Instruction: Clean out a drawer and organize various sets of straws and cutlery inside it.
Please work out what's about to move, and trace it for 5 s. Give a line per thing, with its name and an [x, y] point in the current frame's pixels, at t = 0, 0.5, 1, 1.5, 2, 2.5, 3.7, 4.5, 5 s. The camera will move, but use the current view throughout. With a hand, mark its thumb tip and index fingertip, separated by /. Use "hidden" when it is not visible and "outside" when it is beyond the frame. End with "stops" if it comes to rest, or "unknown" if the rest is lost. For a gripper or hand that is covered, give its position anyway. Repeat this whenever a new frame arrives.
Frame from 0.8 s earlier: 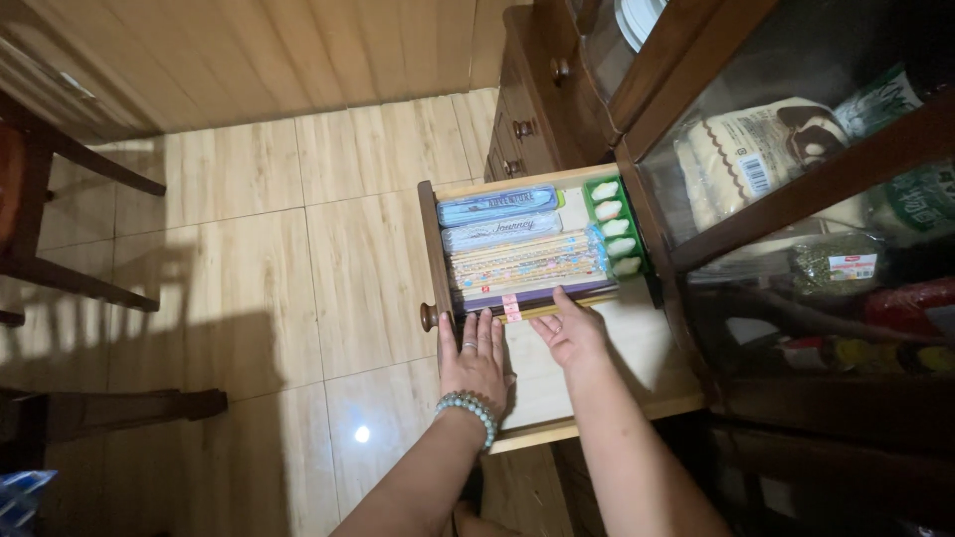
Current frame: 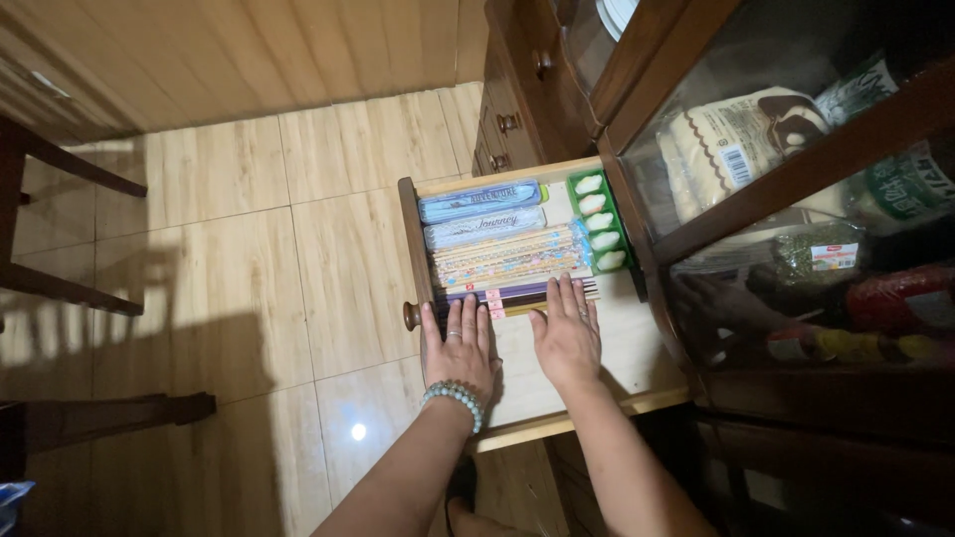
left hand: [497, 358]/[482, 305] [503, 348]/[488, 296] [503, 349]/[486, 297] [502, 346]/[482, 294] [493, 347]/[481, 318] [485, 358]/[473, 317] outside outside outside
right hand: [531, 311]/[553, 277] [534, 314]/[556, 275] [556, 312]/[587, 278] [542, 316]/[573, 277] [505, 342]/[527, 294] [492, 332]/[511, 286] outside outside outside

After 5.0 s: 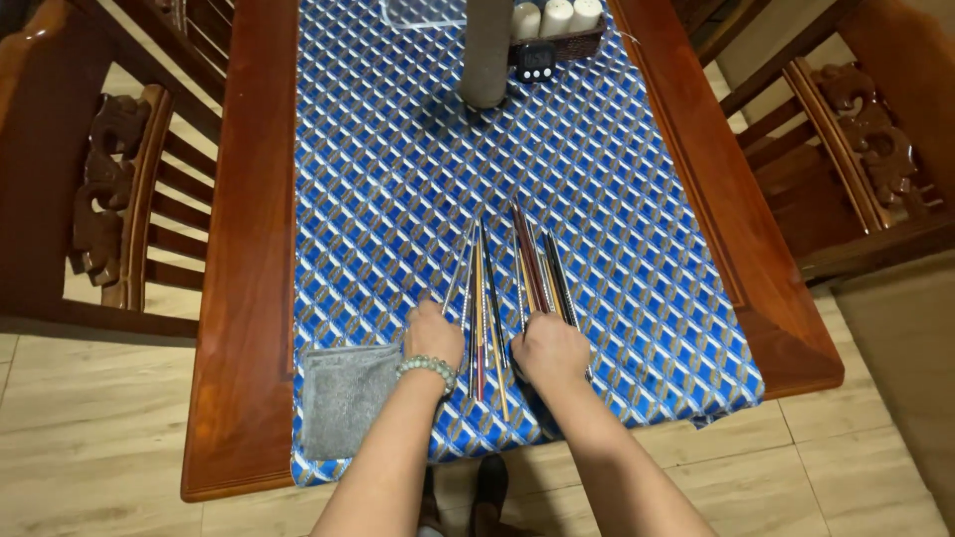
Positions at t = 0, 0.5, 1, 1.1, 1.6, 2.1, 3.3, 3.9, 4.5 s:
bunch of silver metal chopsticks: [455, 279] [465, 279] [470, 296] [468, 296] [451, 293] [476, 294] [493, 300] stops
left hand: [449, 325]/[433, 311] [454, 322]/[432, 313] [468, 320]/[475, 314] [467, 322]/[470, 313] [458, 322]/[454, 306] [483, 321]/[478, 306] [511, 331]/[493, 309] [517, 329]/[498, 306] [508, 330]/[501, 308]
right hand: [523, 329]/[537, 332] [503, 341]/[513, 345] [472, 335]/[476, 340] [468, 334]/[476, 338] [482, 325]/[493, 329] [486, 336]/[494, 338] [519, 337]/[525, 342] [545, 325]/[546, 307] [546, 318]/[561, 314]

